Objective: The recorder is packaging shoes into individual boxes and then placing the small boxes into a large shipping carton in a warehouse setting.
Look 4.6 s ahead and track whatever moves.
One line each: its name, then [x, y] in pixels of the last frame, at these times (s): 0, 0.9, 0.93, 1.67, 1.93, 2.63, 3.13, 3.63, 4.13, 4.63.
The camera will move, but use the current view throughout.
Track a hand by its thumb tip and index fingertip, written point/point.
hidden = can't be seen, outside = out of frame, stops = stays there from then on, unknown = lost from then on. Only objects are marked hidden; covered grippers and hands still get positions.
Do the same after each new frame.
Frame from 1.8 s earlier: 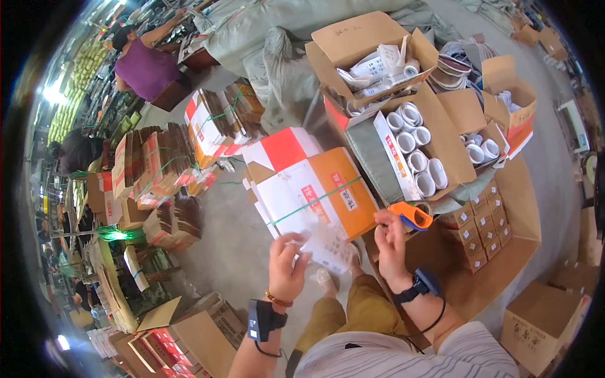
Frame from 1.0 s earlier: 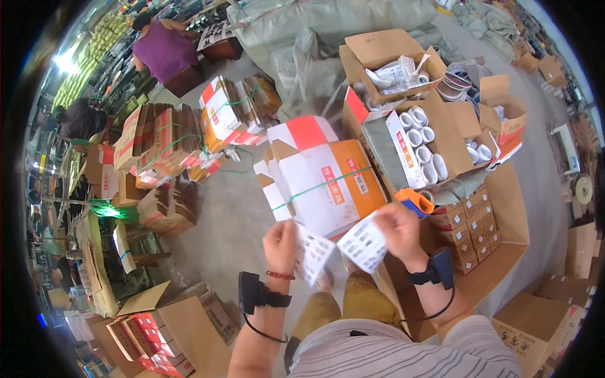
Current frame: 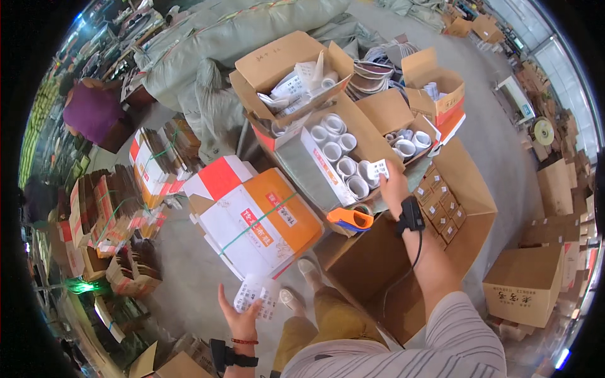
white label strip with backing paper: [257, 296] [276, 300] [277, 299] [297, 285] [325, 303] outside outside [510, 322] [532, 295] [556, 277]
curled white printed label slip: [377, 170] [346, 181] [346, 181] hidden hidden hidden hidden hidden hidden hidden
white printed sticker: hidden hidden hidden hidden hidden hidden hidden [514, 349] [531, 316] [550, 290]
left hand: [258, 302]/[222, 283] [278, 308]/[248, 285] [279, 307]/[250, 284] [296, 294]/[261, 254] [316, 312]/[284, 264] outside outside [513, 321]/[512, 316] [528, 302]/[531, 297] [552, 285]/[555, 280]
right hand: [381, 174]/[384, 162] [339, 204]/[348, 194] [340, 204]/[348, 193] [321, 246]/[319, 222] [342, 313]/[343, 293] outside outside [512, 356]/[510, 357] [529, 322]/[528, 320] [548, 296]/[547, 293]

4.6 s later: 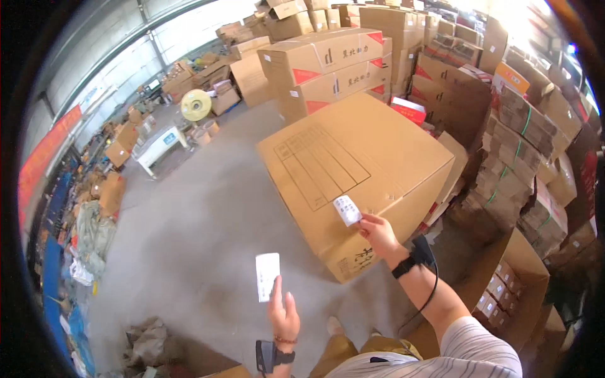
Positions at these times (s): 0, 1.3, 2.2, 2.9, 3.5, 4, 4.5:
white label strip with backing paper: [268, 277] [223, 230] [298, 261] hidden hidden hidden hidden
white printed sticker: [347, 210] hidden [343, 230] [359, 232] [319, 237] [328, 230] hidden
large empty brown shipping carton: [357, 180] [278, 226] [258, 268] [273, 236] [259, 238] [255, 240] [294, 232]
left hand: [290, 295]/[281, 277] [216, 246]/[193, 227] [298, 269]/[285, 256] [299, 250]/[298, 254] [237, 267]/[239, 257] [232, 318]/[235, 319] [261, 301]/[258, 294]
right hand: [362, 221]/[357, 214] [318, 238]/[312, 225] [356, 232]/[352, 235] [366, 233]/[371, 230] [316, 245]/[323, 233] [265, 222]/[287, 217] [390, 262]/[396, 264]

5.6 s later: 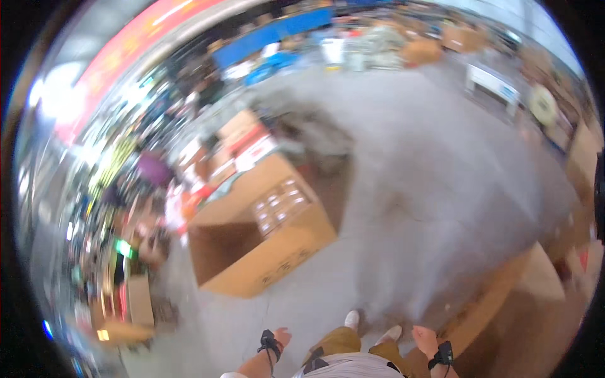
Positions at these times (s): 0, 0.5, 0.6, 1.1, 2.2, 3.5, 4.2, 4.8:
left hand: [290, 335]/[287, 330] [248, 367]/[246, 364] [234, 365]/[232, 362] [212, 376]/[210, 374] [147, 311]/[148, 313] [128, 274]/[131, 278] [122, 286]/[125, 288] [113, 285]/[116, 287]
right hand: [412, 331]/[413, 328] [317, 320]/[322, 317] [306, 312]/[311, 309] [227, 286]/[235, 286] [89, 228]/[87, 225] [133, 254]/[137, 253] [113, 274]/[115, 273] [102, 270]/[102, 267]

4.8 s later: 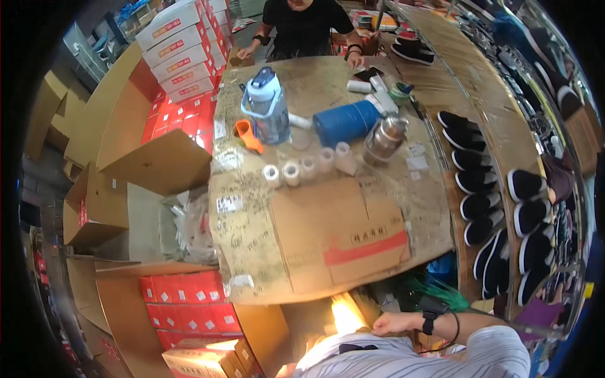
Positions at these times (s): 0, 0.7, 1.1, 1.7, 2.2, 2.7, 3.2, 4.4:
left hand: [302, 366]/[298, 361] [308, 283]/[307, 266] [302, 272]/[299, 258] [390, 296]/[374, 287] [405, 281]/[399, 269] [409, 278]/[408, 270] [399, 288]/[400, 278] [407, 316]/[413, 295]
right hand: [370, 334]/[381, 336] [360, 260]/[362, 257] [354, 249]/[359, 247] [348, 260]/[349, 259] [375, 233]/[373, 230] [387, 232]/[388, 231] [378, 231]/[380, 231] [451, 253]/[438, 260]

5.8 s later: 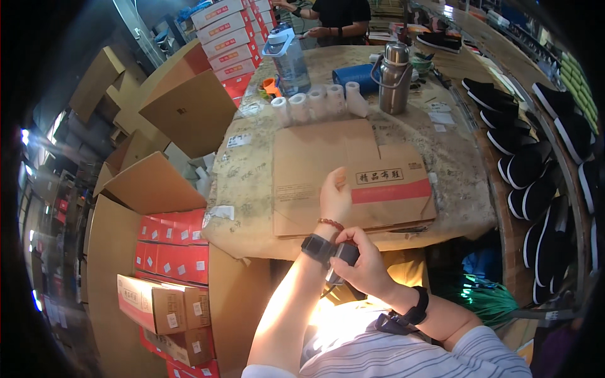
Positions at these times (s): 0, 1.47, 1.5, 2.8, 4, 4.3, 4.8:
left hand: [347, 185]/[343, 164] [358, 184]/[360, 175] [359, 187]/[362, 178] [342, 181]/[344, 169] [368, 256]/[366, 232] [426, 265]/[421, 262] [422, 262]/[424, 266]
right hand: [333, 262]/[337, 243] [335, 256]/[332, 252] [336, 253]/[333, 251] [346, 241]/[350, 230] [426, 173]/[425, 167] [385, 179]/[389, 166] [360, 229]/[357, 226]

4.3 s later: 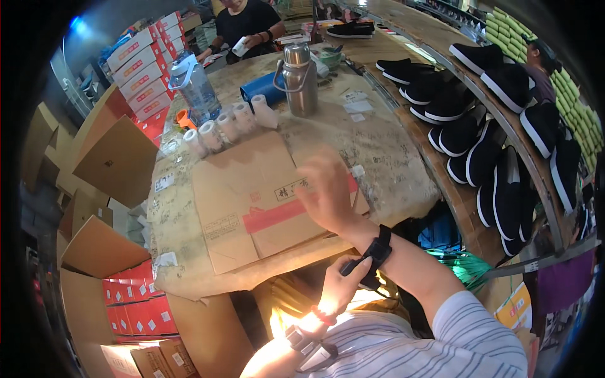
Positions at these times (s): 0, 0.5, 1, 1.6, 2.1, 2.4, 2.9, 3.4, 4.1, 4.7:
brown shoe box with red stripe: [272, 202] [272, 202] [273, 198] [266, 200] [258, 207] [266, 193] [266, 199] [271, 196] [261, 178] [258, 187]
pair of black cloth shoes: [441, 98] [441, 98] [441, 98] [441, 98] [441, 98] [441, 98] [441, 98] [441, 98] [423, 95] [413, 135]
left hand: [371, 262]/[367, 259] [366, 260]/[372, 261] [309, 259]/[298, 239] [211, 268]/[192, 250] [153, 233]/[155, 205] [203, 205]/[190, 186] [213, 217]/[193, 189] [198, 197]/[175, 169] [252, 216]/[235, 189] [242, 206]/[233, 181]
right hand: [301, 189]/[301, 175] [295, 243]/[290, 242] [326, 203]/[328, 190] [348, 215]/[358, 184] [357, 166]/[348, 134] [277, 185]/[267, 171] [306, 157]/[310, 131] [319, 144]/[323, 133] [428, 96]/[446, 83] [428, 140]/[413, 138]

